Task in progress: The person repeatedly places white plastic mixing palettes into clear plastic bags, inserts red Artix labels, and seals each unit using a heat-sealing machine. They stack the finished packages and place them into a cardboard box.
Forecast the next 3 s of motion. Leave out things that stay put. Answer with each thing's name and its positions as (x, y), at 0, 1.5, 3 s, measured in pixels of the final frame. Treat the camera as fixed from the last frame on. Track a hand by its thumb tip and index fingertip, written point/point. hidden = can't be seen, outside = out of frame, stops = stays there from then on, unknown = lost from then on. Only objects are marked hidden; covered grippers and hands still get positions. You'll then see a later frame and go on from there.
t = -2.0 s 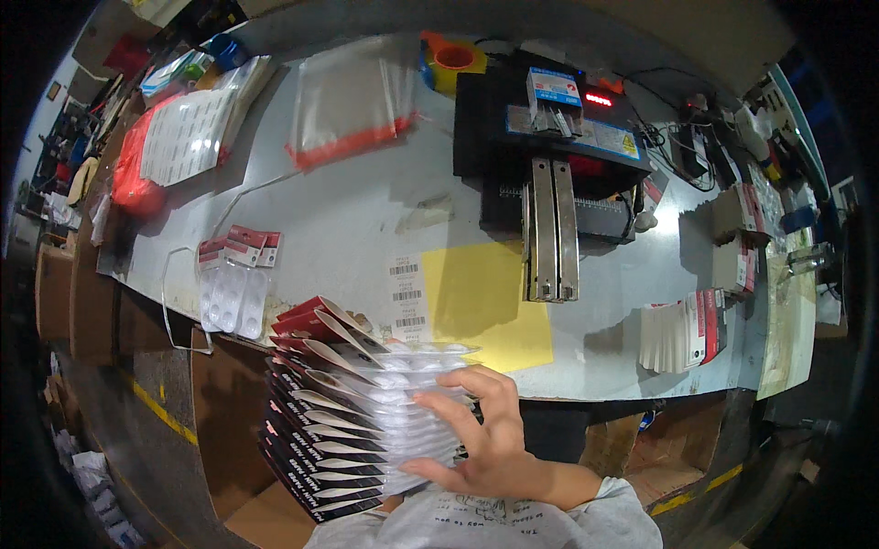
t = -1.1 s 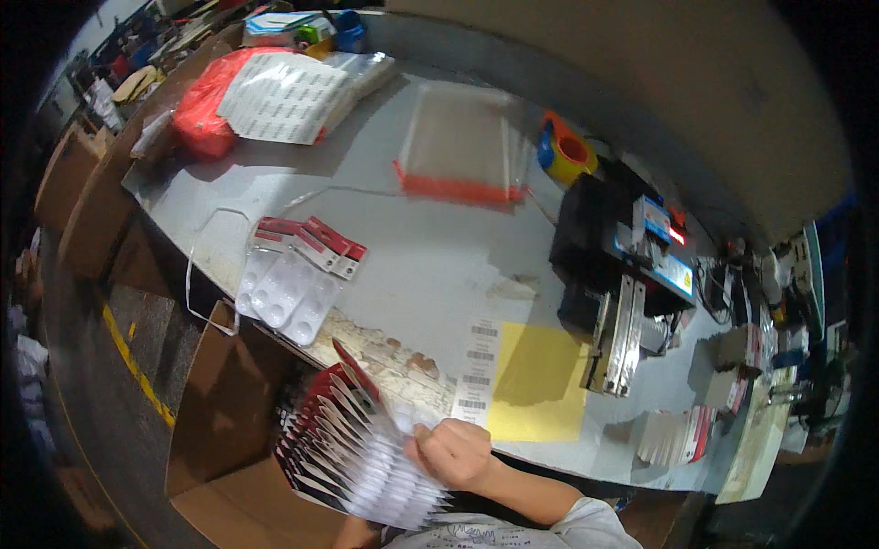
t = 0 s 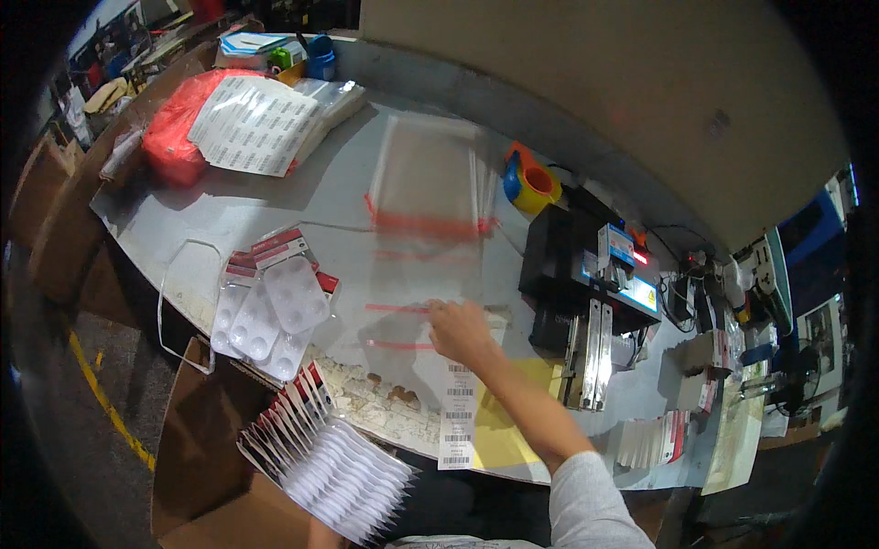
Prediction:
large clear bag with red seal strip: (426, 281) (445, 383) (452, 401)
large clear bag with red seal strip: (426, 247) (430, 277) (430, 277)
right hand: (440, 332)/(436, 320) (478, 438)/(476, 434) (452, 476)/(460, 468)

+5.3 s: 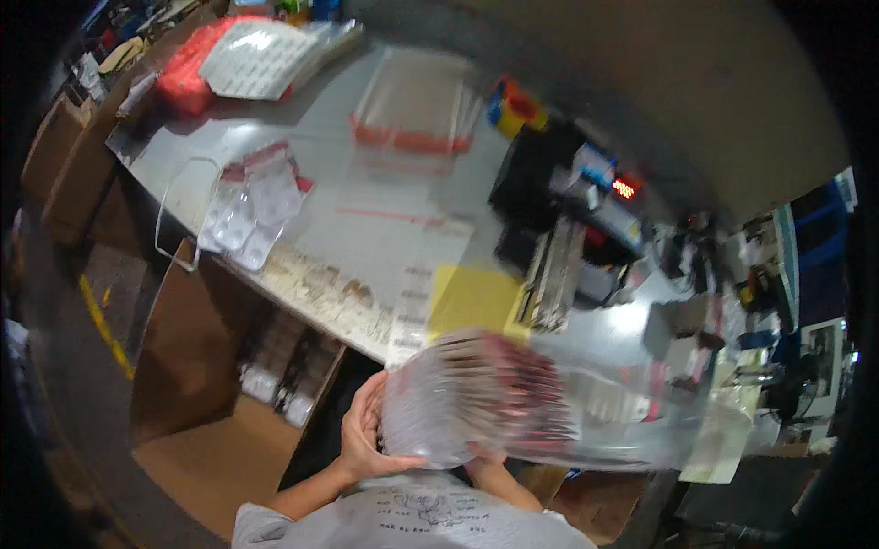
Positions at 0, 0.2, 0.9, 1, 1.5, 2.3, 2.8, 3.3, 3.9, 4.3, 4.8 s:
stack of packaged palettes with red header cards: (474, 401) (577, 381) (574, 329) (567, 321) (513, 293) (416, 318) (415, 283) (420, 297) stops
large clear bag with red seal strip: (563, 408) (635, 375) (636, 312) (624, 294) (535, 270) (393, 312) (399, 285) (418, 313) (419, 315) (408, 313) (414, 317)
left hand: (424, 465)/(386, 381) (518, 448)/(477, 335) (522, 393)/(479, 298) (516, 388)/(472, 297) (463, 368)/(422, 286) (401, 359)/(340, 315) (371, 327)/(383, 318) (395, 410)/(373, 388) (374, 395)/(370, 399) (351, 385)/(350, 380) (358, 402)/(366, 398)
right hand: (445, 439)/(438, 396) (564, 429)/(570, 363) (592, 381)/(591, 319) (557, 389)/(559, 325) (477, 355)/(466, 324) (408, 302)/(439, 253) (442, 405)/(464, 372) (413, 418)/(413, 407) (386, 420)/(389, 416) (603, 526)/(612, 518) (467, 404)/(463, 400)

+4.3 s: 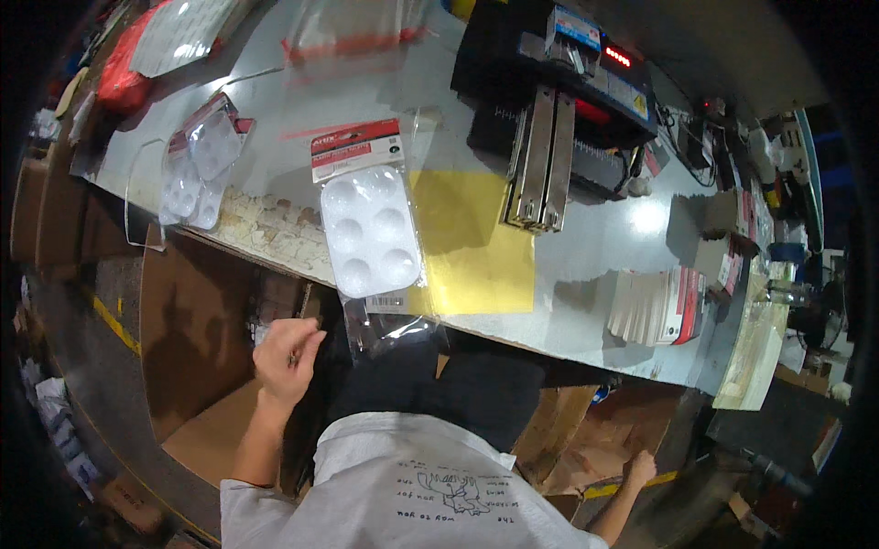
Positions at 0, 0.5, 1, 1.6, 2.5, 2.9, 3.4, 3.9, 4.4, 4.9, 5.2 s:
stack of packaged palettes with red header cards: (367, 213) (365, 213) (335, 426) (392, 383) (300, 195) (288, 198) stops
large clear bag with red seal strip: (371, 233) (376, 237) (356, 415) (395, 381) (313, 198) (300, 199) stops
yellow backing sheet with barcode stickers: (460, 244) (460, 244) (460, 244) (460, 244) (455, 250) (490, 304) (504, 305) (504, 297) (507, 295) (520, 286) (521, 247)
white barcode sticker: hidden hidden hidden hidden hidden hidden (433, 341) (444, 345) (447, 342) (460, 321) (479, 277)
left hand: (320, 329)/(314, 325) (331, 348)/(336, 342) (247, 413)/(262, 412) (343, 366)/(334, 368) (327, 157)/(321, 155) (403, 327)/(397, 332) (460, 368)/(449, 344) (430, 339)/(431, 324) (435, 334)/(437, 319) (453, 287)/(449, 296) (451, 254)/(441, 250)
right hand: (633, 458)/(643, 448) (455, 334)/(447, 330) (503, 412)/(499, 418) (438, 354)/(440, 354) (376, 295)/(377, 255) (512, 345)/(508, 342) (462, 318)/(465, 301) (441, 330)/(442, 313) (446, 320)/(450, 310) (469, 335)/(458, 326) (501, 287)/(510, 285)

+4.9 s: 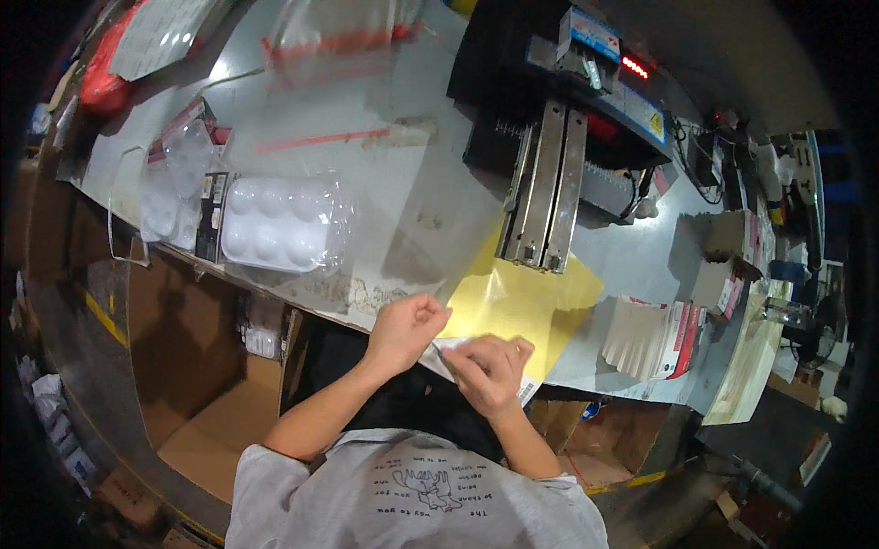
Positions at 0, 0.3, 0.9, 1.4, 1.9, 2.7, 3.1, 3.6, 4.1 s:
stack of packaged palettes with red header cards: (268, 222) (268, 222) (268, 222) (275, 214) (193, 352) (271, 370) (292, 373) hidden hidden
large clear bag with red seal strip: (280, 222) (280, 222) (280, 222) (284, 216) (198, 353) (272, 370) (292, 373) hidden hidden
yellow backing sheet with barcode stickers: (515, 316) (518, 274) (503, 267) stops
white barcode sticker: (450, 350) (471, 320) (291, 231) (300, 212) hidden hidden hidden hidden hidden
left hand: (444, 312)/(440, 319) (443, 278)/(432, 271) (328, 300)/(292, 254) (258, 288)/(252, 274) (212, 386)/(200, 372) (331, 391)/(320, 400) (304, 356)/(290, 357) (331, 270)/(326, 243) (560, 468)/(572, 463)
right hand: (460, 364)/(449, 357) (494, 330)/(504, 332) (280, 201)/(289, 192) (312, 167)/(318, 144) (264, 378)/(228, 381) (285, 281)/(281, 243) (270, 304)/(257, 268) (513, 421)/(530, 415) (472, 480)/(469, 469)

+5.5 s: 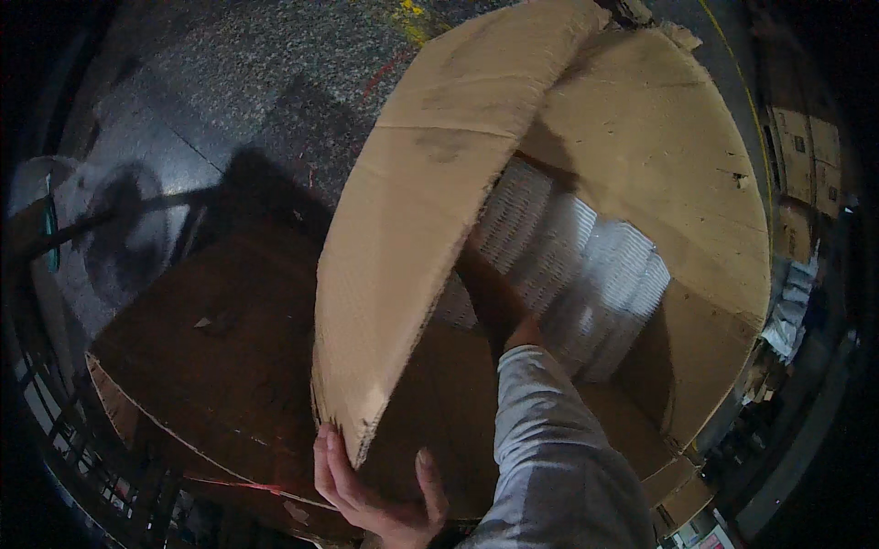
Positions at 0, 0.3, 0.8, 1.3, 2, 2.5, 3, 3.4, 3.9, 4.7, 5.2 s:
bunch of white palettes in clear sleeves: hidden hidden hidden (608, 302) outside outside outside outside outside outside outside
left hand: (419, 450)/(331, 434) (418, 455)/(327, 440) (428, 439)/(333, 420) outside/(332, 453) outside outside outside outside outside outside outside
right hand: (434, 202)/(439, 179) (430, 193)/(443, 173) (423, 226)/(435, 190) (570, 383)/(555, 302) outside outside outside outside outside outside outside

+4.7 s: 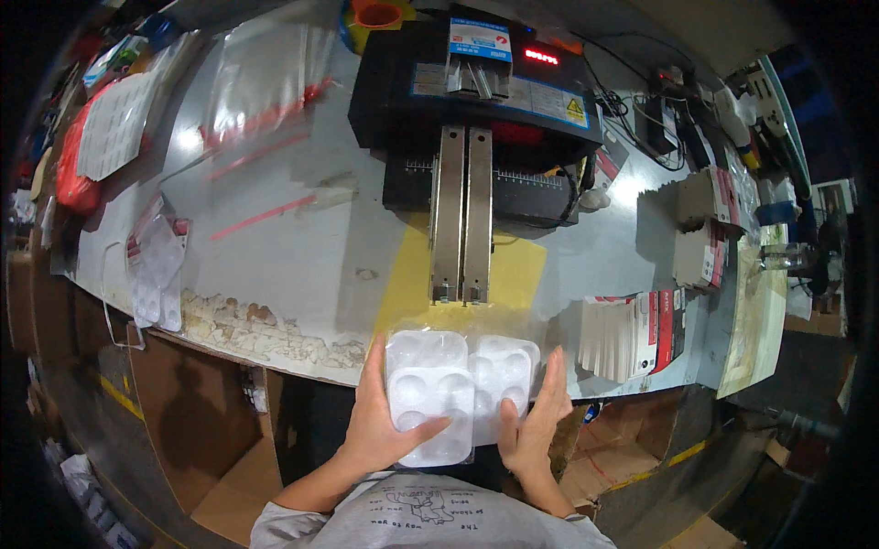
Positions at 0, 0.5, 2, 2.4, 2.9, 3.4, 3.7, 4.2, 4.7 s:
bunch of white palettes in clear sleeves: (457, 391) (458, 386) (445, 355) stops
single white palette in clear sleeve: (430, 405) (431, 394) (430, 431) (437, 436) (438, 444) (440, 443) (420, 428) (424, 413) (429, 407)
red Artix header card: hidden hidden (501, 387) (501, 376) (490, 389) (480, 381) (438, 356) (435, 329) (439, 322)
left hand: (444, 420)/(379, 341) (442, 398)/(411, 343) (435, 389)/(445, 381) (448, 396)/(456, 392) (449, 398)/(451, 403) (443, 403)/(440, 402) (382, 374)/(392, 376) (389, 341)/(386, 360) (394, 334)/(399, 357)
right hand: (503, 399)/(550, 356) (488, 395)/(519, 351) (488, 371)/(490, 356) (513, 350)/(517, 345) (490, 376)/(501, 366) (479, 375)/(492, 356) (482, 395)/(477, 391) (479, 358)/(478, 376) (488, 350)/(484, 368)

